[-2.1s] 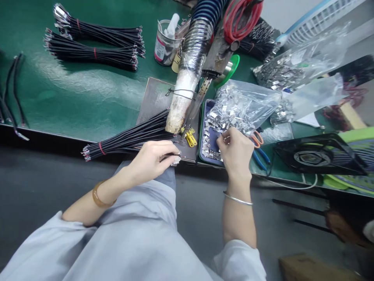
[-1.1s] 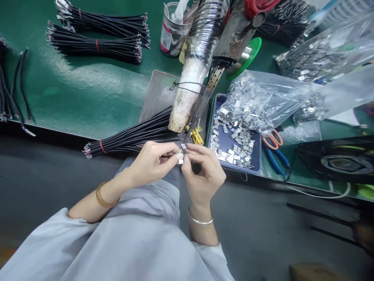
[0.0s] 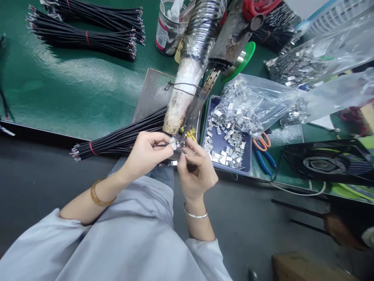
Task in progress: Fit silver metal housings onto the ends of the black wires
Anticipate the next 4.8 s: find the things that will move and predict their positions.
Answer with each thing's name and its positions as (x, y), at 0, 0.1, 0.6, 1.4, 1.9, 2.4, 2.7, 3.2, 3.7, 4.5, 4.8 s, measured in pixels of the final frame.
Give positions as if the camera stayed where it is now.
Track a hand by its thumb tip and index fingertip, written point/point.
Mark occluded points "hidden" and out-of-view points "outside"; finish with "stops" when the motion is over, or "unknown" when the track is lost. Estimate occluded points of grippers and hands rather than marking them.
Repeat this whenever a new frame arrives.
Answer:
black wire: (160, 144) (161, 143) (162, 144) (162, 146) (161, 156) (154, 154) (154, 154) (158, 152) (160, 146) (162, 149) (155, 163)
silver metal housing: (181, 145) (181, 144) (181, 144) (183, 144) (182, 158) (178, 150) (176, 153) (180, 151) (181, 144) (181, 145) (176, 164)
thin solder wire: hidden hidden hidden hidden (192, 139) hidden hidden hidden hidden (194, 128) (206, 111)
left hand: (176, 146)/(177, 151) (176, 145)/(178, 150) (177, 145)/(177, 152) (175, 147)/(179, 151) (178, 159)/(176, 164) (172, 156)/(169, 170) (171, 158)/(169, 171) (173, 155)/(176, 159) (175, 148)/(179, 151) (176, 151)/(179, 155) (160, 154)/(157, 153)
right hand: (180, 154)/(180, 158) (180, 152)/(180, 155) (182, 150)/(182, 156) (180, 148)/(180, 154) (184, 159)/(183, 162) (183, 157)/(182, 155) (173, 158)/(171, 156) (214, 162)/(220, 158) (182, 149)/(181, 152) (184, 151)/(184, 154) (271, 180)/(271, 174)

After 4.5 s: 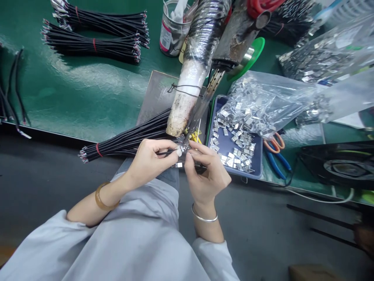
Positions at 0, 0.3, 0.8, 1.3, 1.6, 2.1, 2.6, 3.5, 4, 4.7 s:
bundle of black wires with red band: (126, 139) (126, 139) (141, 130) (134, 128) (121, 136) stops
black wire: (165, 151) (159, 166) hidden hidden hidden hidden hidden hidden hidden hidden
silver metal housing: (185, 147) (180, 166) hidden hidden hidden hidden hidden hidden hidden hidden
black wire: hidden hidden hidden (149, 133) (162, 140) (164, 155) (164, 151) (163, 153) (161, 150) (163, 153)
silver metal housing: hidden hidden hidden hidden (230, 139) (197, 152) (185, 152) (182, 154) (185, 154) (181, 152)
thin solder wire: (199, 130) (211, 112) (226, 91) (228, 90) (230, 98) (197, 137) (198, 132) (200, 122) (199, 125) (197, 129)
left hand: (180, 153)/(183, 158) (163, 156)/(161, 155) (146, 125)/(141, 116) (154, 130)/(154, 129) (169, 142)/(165, 149) (173, 155)/(174, 159) (178, 157)/(173, 159) (185, 163)/(175, 163) (185, 162)/(176, 160) (180, 163)/(176, 166)
right hand: (188, 154)/(188, 157) (282, 187)/(282, 181) (222, 131)/(223, 134) (227, 134)/(226, 137) (226, 139)/(232, 148) (203, 156)/(200, 160) (190, 157)/(187, 161) (190, 156)/(189, 160) (195, 153)/(195, 159) (191, 158)/(190, 163)

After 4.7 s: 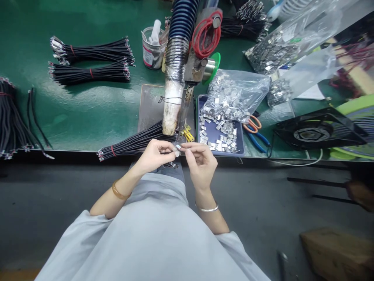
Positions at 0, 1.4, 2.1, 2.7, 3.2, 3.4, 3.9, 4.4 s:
left hand: (180, 155)/(177, 158) (180, 156)/(176, 158) (181, 148)/(177, 150) (180, 145)/(178, 148) stops

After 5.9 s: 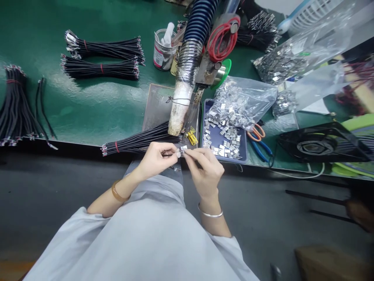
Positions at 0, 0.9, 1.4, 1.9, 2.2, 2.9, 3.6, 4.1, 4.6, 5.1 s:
black wire: (167, 153) (167, 148) (169, 146) (169, 146) (169, 147) (169, 148) (170, 149) (163, 152) hidden hidden
left hand: (179, 156)/(178, 161) (186, 150)/(179, 154) (184, 144)/(181, 149) (183, 142)/(181, 145) (181, 145)/(182, 148) (180, 146)/(182, 149) (181, 147)/(183, 152) (171, 150)/(171, 154) (168, 139)/(166, 141) (168, 139)/(165, 143)
right hand: (186, 152)/(182, 152) (217, 154)/(215, 150) (186, 147)/(183, 149) (186, 146)/(184, 150) (186, 148)/(186, 154) (186, 149)/(186, 155) (187, 149)/(187, 154) (228, 139)/(230, 139) (216, 131)/(216, 133) (231, 136)/(232, 132)

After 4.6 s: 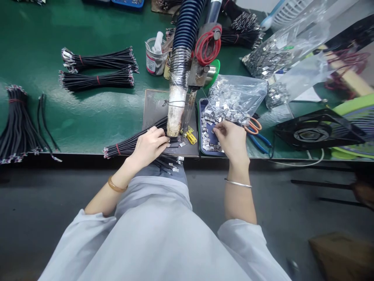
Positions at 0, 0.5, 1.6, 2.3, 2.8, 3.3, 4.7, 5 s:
black wire: (164, 143) (165, 141) (167, 148) (169, 150) (168, 149) (166, 147) stops
silver metal housing: hidden hidden (197, 147) (185, 148) (182, 149) (185, 145) (184, 144) (184, 142)
left hand: (168, 141)/(167, 143) (168, 141)/(166, 145) (180, 150)/(177, 151) (181, 153)/(178, 155) (181, 150)/(179, 151) (182, 148)/(181, 151) (181, 146)/(183, 147) (181, 145)/(183, 146)
right hand: (214, 129)/(214, 130) (229, 132)/(229, 128) (201, 144)/(202, 150) (190, 149)/(191, 152) (188, 153)/(187, 155) (189, 151)/(187, 154) (187, 148)/(186, 153) (185, 147)/(185, 150)

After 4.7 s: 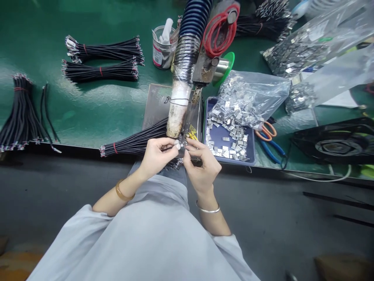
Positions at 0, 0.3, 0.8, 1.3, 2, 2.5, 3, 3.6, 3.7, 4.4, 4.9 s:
silver metal housing: (183, 145) (183, 143) (183, 144) (185, 151) (185, 150) (184, 146) (185, 146) (181, 161) hidden hidden hidden
black wire: hidden hidden hidden hidden hidden hidden hidden hidden (165, 145) (169, 150) (167, 153)
silver metal housing: hidden hidden hidden hidden hidden hidden hidden hidden hidden (205, 151) (181, 149)
thin solder wire: hidden hidden hidden hidden hidden hidden hidden (218, 104) (215, 97) (207, 134) hidden
left hand: (180, 147)/(182, 149) (180, 146)/(182, 148) (180, 147)/(183, 149) (179, 152)/(183, 156) (179, 151)/(180, 156) (179, 147)/(181, 152) (180, 148)/(181, 153) (175, 150)/(173, 156) (172, 145)/(172, 150) (177, 151)/(178, 155) (179, 154)/(179, 158)
right hand: (186, 151)/(184, 156) (184, 149)/(183, 153) (184, 147)/(182, 151) (192, 147)/(193, 151) (208, 153)/(208, 149) (185, 149)/(184, 154) (187, 151)/(185, 158) (241, 144)/(244, 146) (228, 139)/(232, 144) (208, 147)/(211, 154) (184, 151)/(181, 154)

